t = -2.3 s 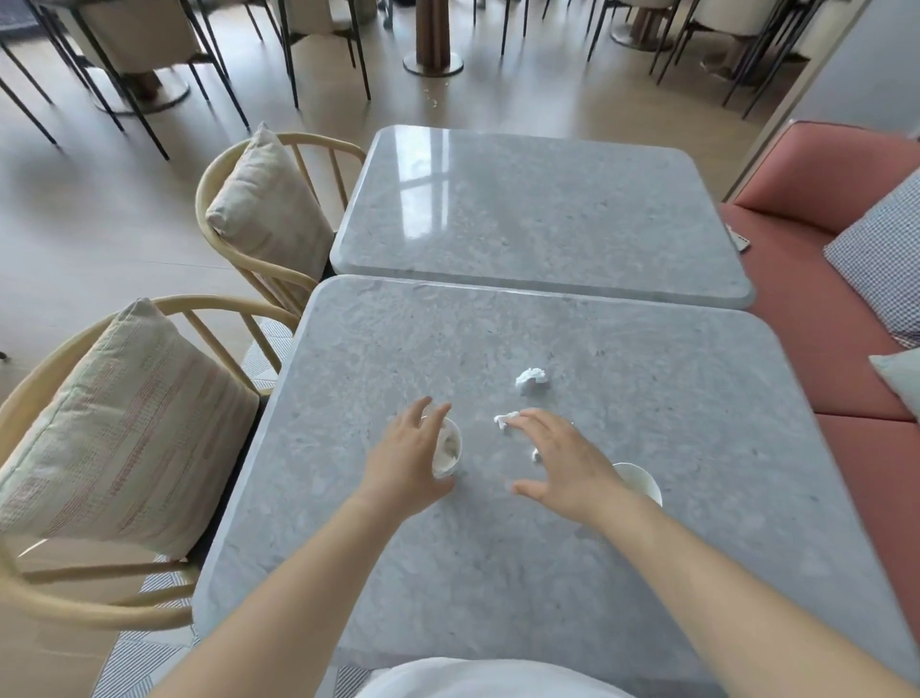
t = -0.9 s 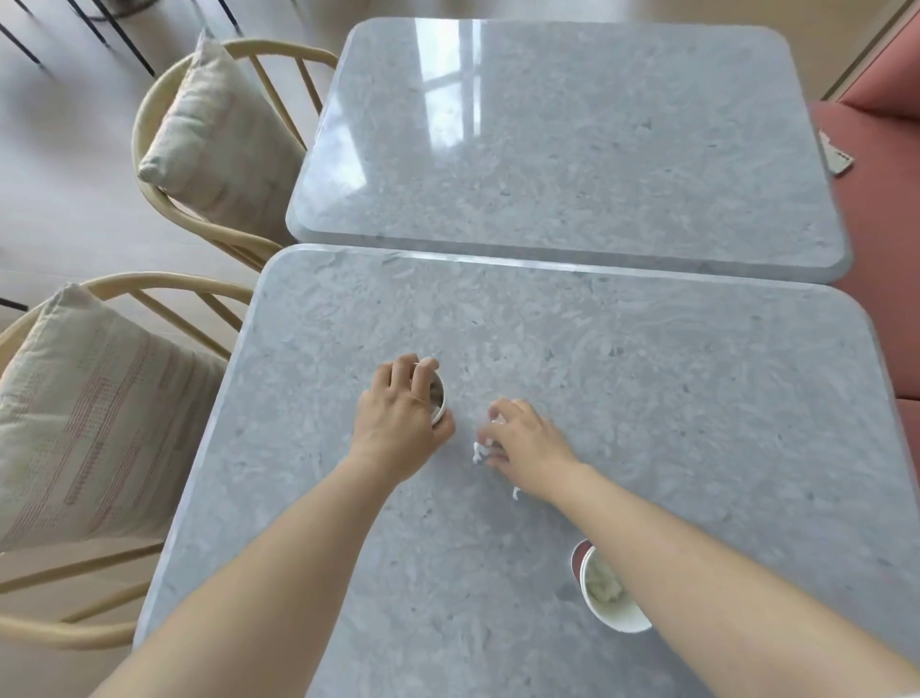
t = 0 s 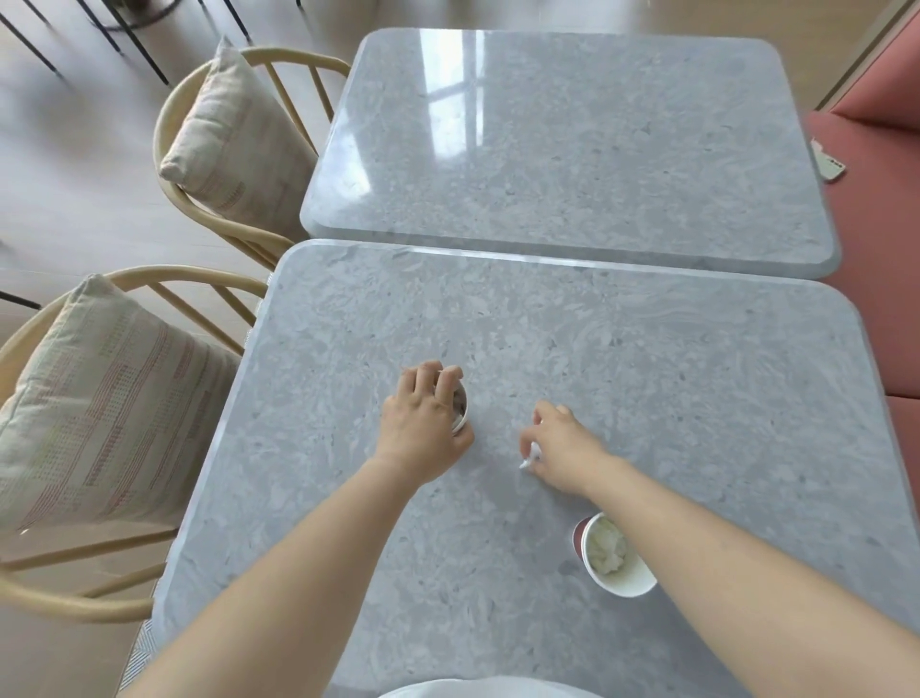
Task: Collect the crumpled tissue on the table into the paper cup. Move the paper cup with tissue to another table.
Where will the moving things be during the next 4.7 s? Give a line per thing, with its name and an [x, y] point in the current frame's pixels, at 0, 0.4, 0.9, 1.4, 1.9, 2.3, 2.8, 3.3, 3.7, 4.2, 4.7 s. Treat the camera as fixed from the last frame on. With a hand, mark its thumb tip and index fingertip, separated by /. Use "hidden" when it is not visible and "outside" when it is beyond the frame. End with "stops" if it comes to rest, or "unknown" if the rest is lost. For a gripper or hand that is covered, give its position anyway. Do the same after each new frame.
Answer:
taller stack of red paper cups: [454, 403] [454, 403] [454, 403] [454, 403] [501, 450] [488, 474] [409, 511] [175, 687] outside outside outside
shorter stack of red paper cups: [615, 554] [615, 554] [615, 554] [624, 559] [636, 554] [623, 545] [474, 642] outside outside outside outside
large crumpled white tissue: hidden [592, 449] [638, 552] hidden hidden hidden hidden hidden hidden hidden hidden
crumpled white tissue strip: [530, 458] [571, 448] [600, 544] hidden hidden hidden hidden hidden hidden hidden hidden
left hand: [468, 419]/[456, 374] [487, 461]/[482, 406] [524, 500]/[519, 428] [517, 514]/[519, 451] [580, 533]/[570, 504] [568, 551]/[558, 528] [414, 663]/[413, 635] outside outside outside outside
right hand: [522, 461]/[524, 451] [574, 452]/[569, 449] [608, 552]/[602, 541] [617, 578]/[610, 562] [652, 609]/[639, 572] [645, 574]/[633, 572] [489, 649]/[474, 642] outside outside outside outside

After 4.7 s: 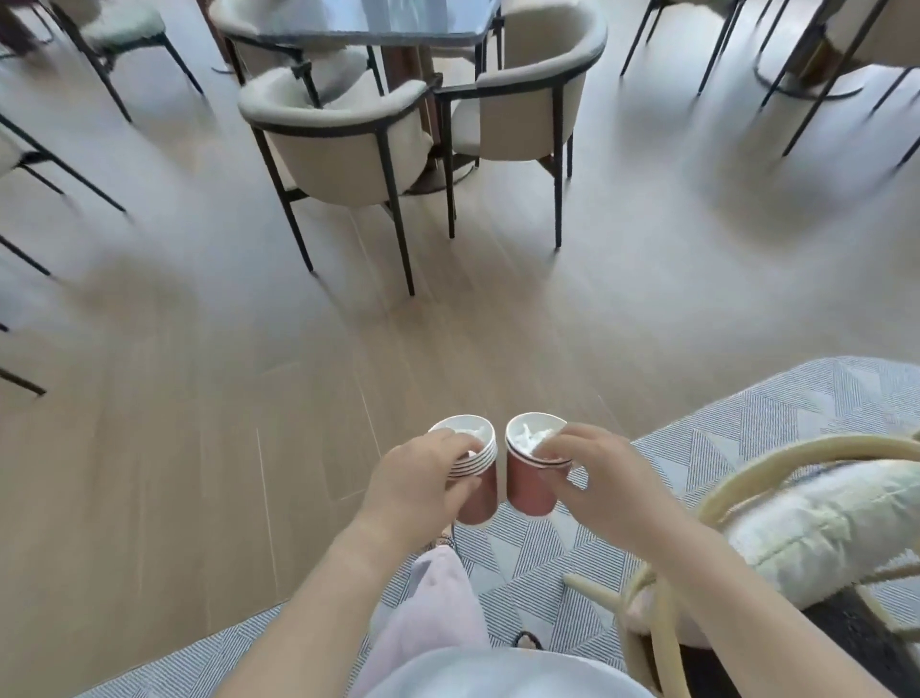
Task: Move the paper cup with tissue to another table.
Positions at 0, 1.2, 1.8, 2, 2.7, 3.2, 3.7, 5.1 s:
taller stack of red paper cups: [469, 463] [710, 117] [754, 6] outside outside outside outside outside
shorter stack of red paper cups: [535, 462] [749, 123] [788, 4] outside outside outside outside outside
left hand: [476, 476]/[481, 444] [703, 124]/[724, 116] [748, 11]/[766, 4] outside outside outside outside outside
right hand: [550, 474]/[533, 462] [748, 137]/[745, 130] [793, 15]/[789, 9] [772, 0]/outside outside outside outside outside

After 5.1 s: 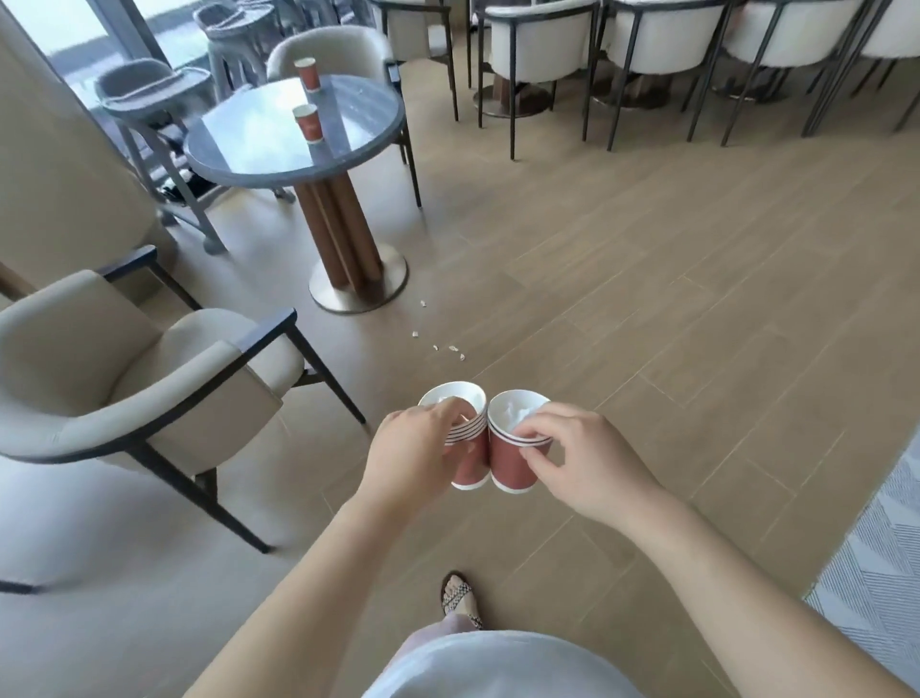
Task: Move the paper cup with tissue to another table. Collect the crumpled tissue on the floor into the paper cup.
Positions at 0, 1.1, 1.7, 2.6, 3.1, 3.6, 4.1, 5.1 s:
taller stack of red paper cups: [460, 432] [486, 161] [460, 113] [417, 112] [424, 187] [441, 306] [422, 357] [432, 368]
shorter stack of red paper cups: [516, 439] [517, 165] [486, 108] [426, 109] [425, 180] [440, 299] [421, 348] [425, 357]
left hand: [461, 441]/[466, 415] [493, 149]/[499, 144] [463, 104]/[477, 95] [419, 99]/[416, 94] [425, 176]/[419, 172] [441, 298]/[427, 295] [427, 354]/[416, 350] [440, 358]/[433, 363]
right hand: [531, 447]/[514, 444] [524, 158]/[514, 153] [490, 103]/[483, 100] [435, 93]/[429, 93] [432, 163]/[430, 166] [444, 288]/[441, 289] [427, 339]/[425, 339] [433, 346]/[432, 348]

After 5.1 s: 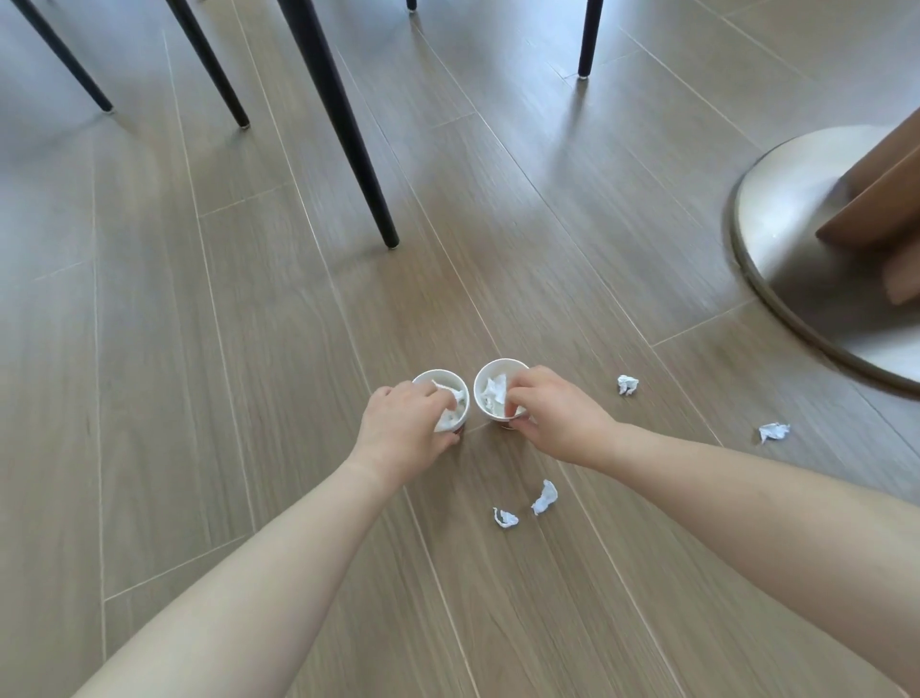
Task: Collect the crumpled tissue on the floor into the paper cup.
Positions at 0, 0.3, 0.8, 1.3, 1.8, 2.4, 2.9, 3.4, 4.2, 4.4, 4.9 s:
taller stack of red paper cups: [441, 400] [448, 404] [460, 410] [460, 410] [460, 410] [460, 410] [460, 410] [460, 410] [460, 410] [460, 410] [464, 429]
elongated crumpled white tissue: [545, 496] [545, 496] [545, 496] [545, 496] [537, 511] [527, 496] [525, 511] [514, 512] hidden hidden hidden
left hand: [458, 429]/[451, 404] [496, 418]/[485, 371] [518, 410]/[506, 347] [516, 405]/[500, 350] [501, 418]/[486, 339] [460, 432]/[458, 361] [460, 440]/[460, 366] [462, 439]/[461, 364] [459, 444]/[471, 377] [463, 449]/[474, 383] [464, 459]/[474, 391]
right hand: [514, 415]/[511, 412] [527, 407]/[525, 391] [592, 452]/[576, 429] [579, 452]/[575, 453] [552, 495]/[538, 501] [531, 490]/[517, 484] [545, 520]/[512, 495] [549, 515]/[498, 521] [538, 428]/[532, 435] [534, 392]/[522, 384] [543, 416]/[529, 404]

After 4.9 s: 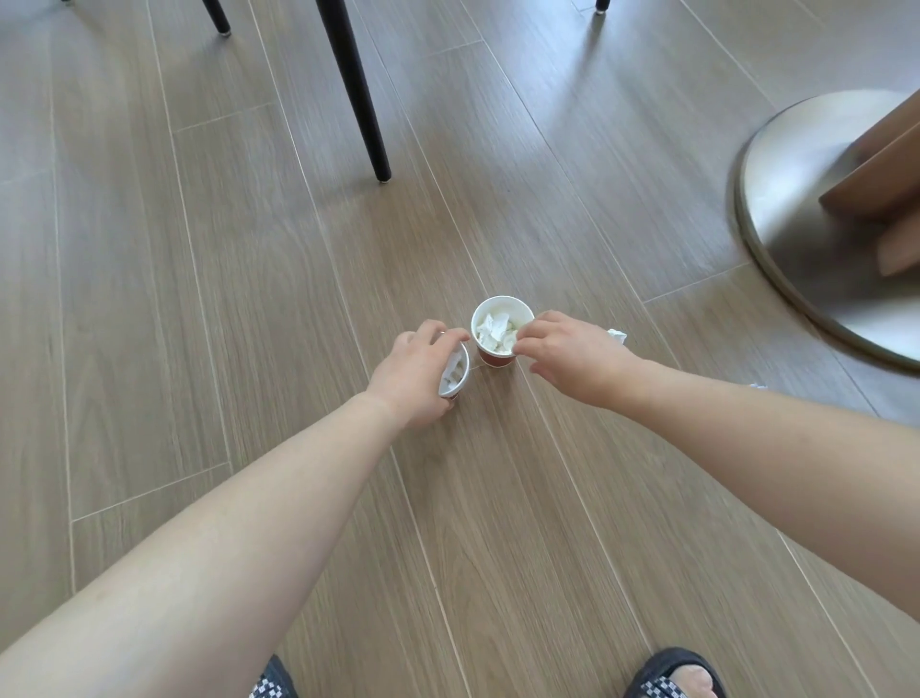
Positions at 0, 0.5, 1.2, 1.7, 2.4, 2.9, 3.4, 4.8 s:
taller stack of red paper cups: [450, 368] [469, 357] [583, 353] [598, 338] stops
shorter stack of red paper cups: [502, 330] [535, 350] [613, 376] [618, 371] stops
small crumpled white tissue: [758, 386] [758, 386] [758, 386] [758, 386] [758, 386] [758, 386] hidden [713, 331]
left hand: [449, 398]/[463, 331] [480, 390]/[469, 316] [565, 381]/[577, 308] [594, 333]/[592, 301] [582, 319]/[576, 318] [585, 315]/[577, 306] [609, 407]/[629, 330] [663, 397]/[664, 309]
right hand: [532, 359]/[519, 347] [584, 360]/[564, 364] [662, 403]/[644, 408] [667, 342]/[657, 327] [623, 347]/[621, 342] [639, 363]/[634, 343] [702, 384]/[697, 363] [717, 333]/[710, 324]

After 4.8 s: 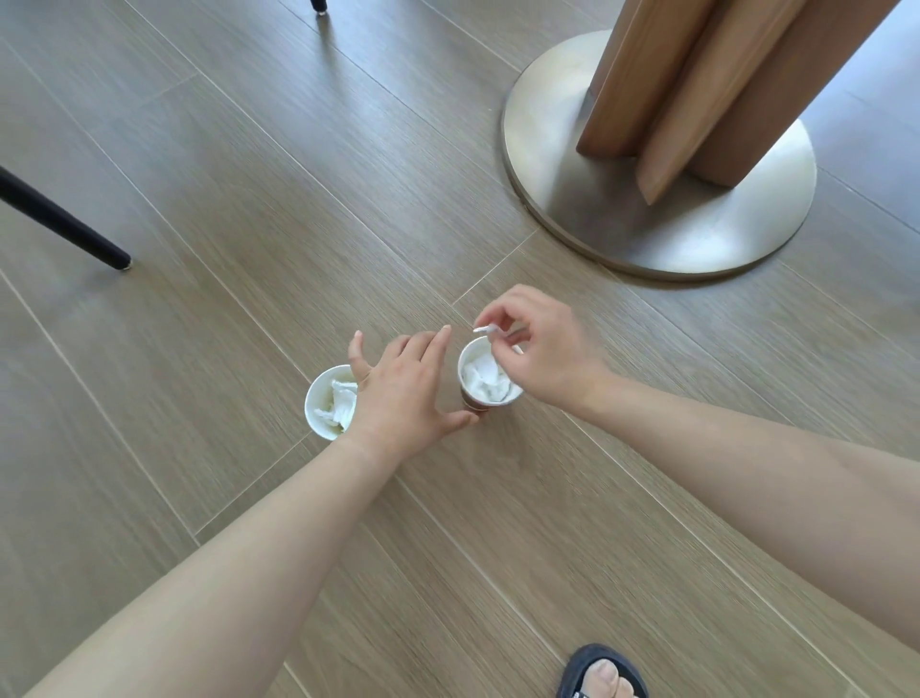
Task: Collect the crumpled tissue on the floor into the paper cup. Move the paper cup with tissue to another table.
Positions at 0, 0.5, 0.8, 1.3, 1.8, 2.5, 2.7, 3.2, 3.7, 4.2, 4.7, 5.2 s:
taller stack of red paper cups: [338, 403] [338, 403] [318, 415] [165, 421] hidden hidden hidden hidden hidden hidden hidden hidden
shorter stack of red paper cups: [490, 374] [485, 376] [462, 384] [355, 348] hidden hidden hidden hidden hidden hidden hidden hidden
left hand: [478, 409]/[447, 319] [379, 447]/[359, 378] [351, 440]/[343, 416] [243, 394]/[277, 363] unknown
right hand: [493, 332]/[481, 326] [484, 417]/[480, 378] [474, 398]/[474, 390] [361, 363]/[358, 336] unknown

